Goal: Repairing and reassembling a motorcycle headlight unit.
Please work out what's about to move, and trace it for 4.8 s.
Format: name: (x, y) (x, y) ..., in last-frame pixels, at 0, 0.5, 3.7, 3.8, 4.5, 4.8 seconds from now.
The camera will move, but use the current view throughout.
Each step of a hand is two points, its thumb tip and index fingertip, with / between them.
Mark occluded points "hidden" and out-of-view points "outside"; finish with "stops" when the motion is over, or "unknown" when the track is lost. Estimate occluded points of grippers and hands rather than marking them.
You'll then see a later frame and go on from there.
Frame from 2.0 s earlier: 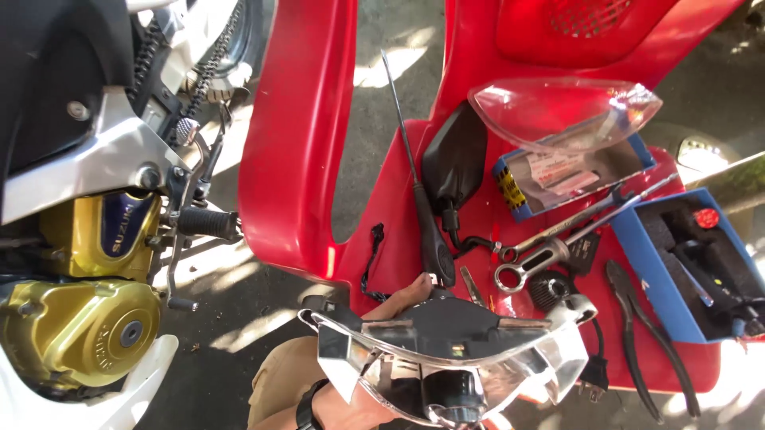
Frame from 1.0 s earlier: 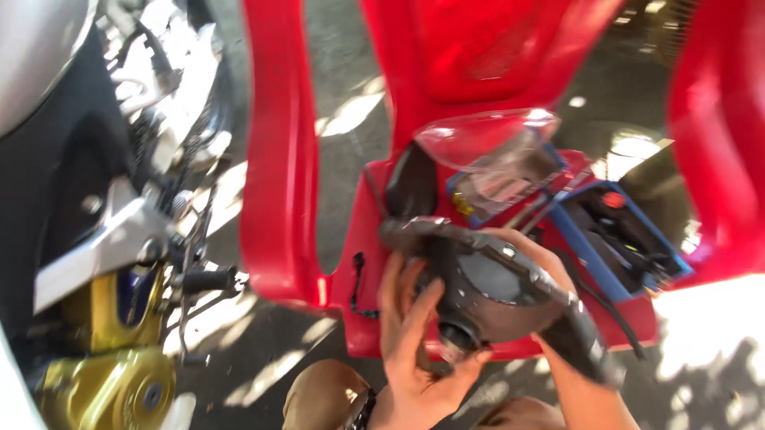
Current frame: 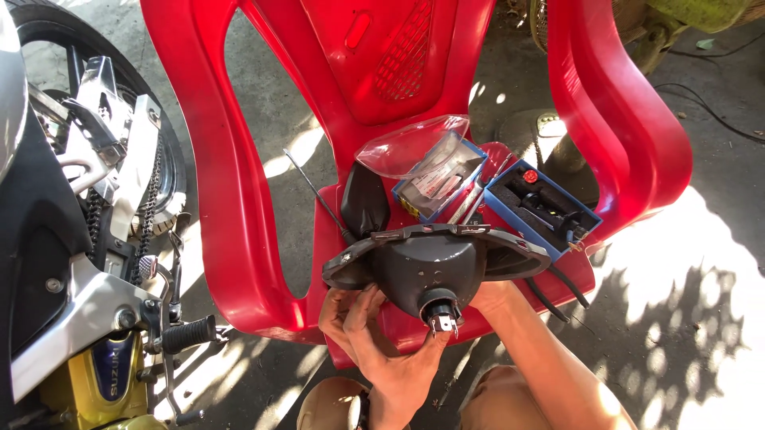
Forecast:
black and chrome headlight housing with projector bulb: (435, 265) (436, 267) (457, 288) (473, 294) (459, 303) (450, 300)
left hand: (443, 321)/(370, 285) (445, 322)/(362, 287) (483, 344)/(407, 293) (493, 352)/(419, 302) (482, 377)/(398, 335) (460, 338)/(430, 278)

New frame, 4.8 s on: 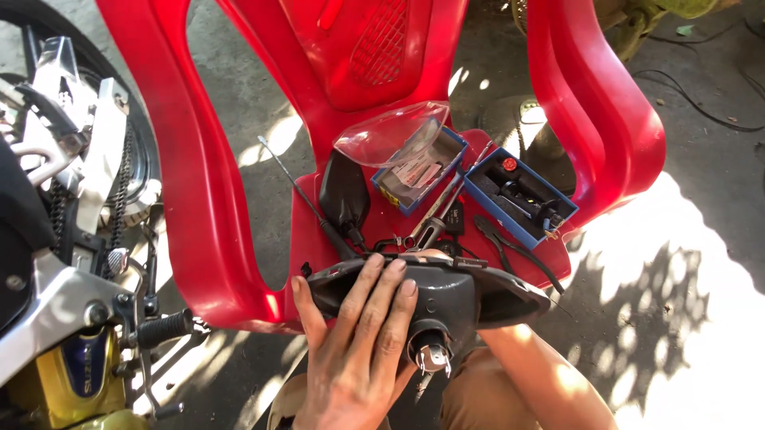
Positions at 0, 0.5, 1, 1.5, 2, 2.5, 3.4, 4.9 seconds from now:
black and chrome headlight housing with projector bulb: (428, 299) (422, 298) (363, 289) (331, 301) (337, 303) (330, 315) (344, 329) (352, 317)
left hand: (437, 341)/(406, 282) (412, 335)/(400, 291) (345, 293)/(349, 249) (264, 303)/(334, 257) (274, 300)/(342, 265) (254, 305)/(360, 269) (251, 320)/(342, 280) (304, 322)/(359, 288)
right hand: (422, 276)/(408, 277) (428, 265)/(411, 260) (386, 311)/(381, 267) (464, 345)/(454, 314) (469, 333)/(464, 312) (459, 334)/(455, 312) (460, 337)/(458, 316) (377, 354)/(391, 298)

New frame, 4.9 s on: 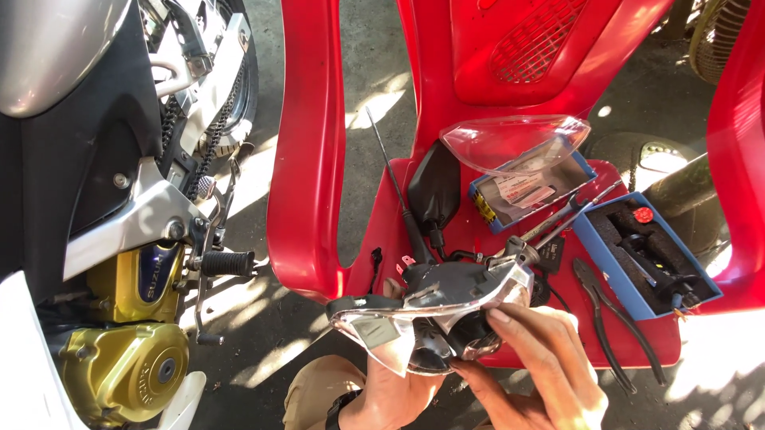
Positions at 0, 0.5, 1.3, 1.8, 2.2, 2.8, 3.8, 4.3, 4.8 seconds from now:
black and chrome headlight housing with projector bulb: (433, 313) (441, 308) (450, 313) (439, 293) (442, 291) (442, 290) (446, 291) stops
left hand: (378, 299)/(441, 285) (399, 310)/(438, 289) (376, 293)/(463, 285) (372, 267)/(449, 254) (388, 262)/(455, 254) (379, 263)/(451, 254) (372, 262)/(458, 255) (378, 265)/(461, 259) (383, 265)/(462, 259)
right hand: (453, 360)/(495, 311) (481, 355)/(526, 297) (583, 383)/(603, 357) (558, 331)/(573, 316) (548, 332)/(558, 322) (539, 333)/(548, 322) (537, 338)/(546, 324) stops

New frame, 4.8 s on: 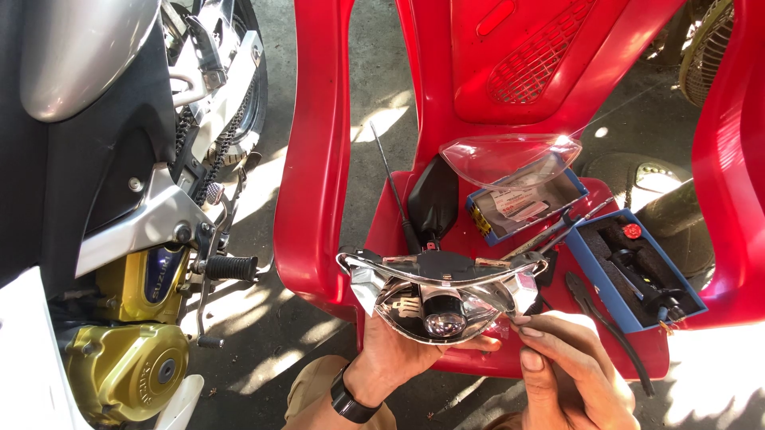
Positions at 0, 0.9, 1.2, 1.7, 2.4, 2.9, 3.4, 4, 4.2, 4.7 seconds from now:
black and chrome headlight housing with projector bulb: (441, 296) (442, 291) (442, 292) (444, 297) (463, 311) (459, 311) (443, 318) (444, 328) stops
left hand: (379, 269)/(455, 266) (369, 270)/(447, 259) (374, 267)/(449, 259) (382, 281)/(450, 274) (422, 275)/(466, 274) (448, 347)/(424, 280) (403, 283)/(465, 286) stops
right hand: (522, 343)/(530, 326) (492, 349)/(514, 318) (498, 347)/(517, 317) (466, 372)/(515, 315) (453, 335)/(477, 301) (443, 351)/(483, 301) (465, 381)/(499, 324) (470, 392)/(497, 338) stops

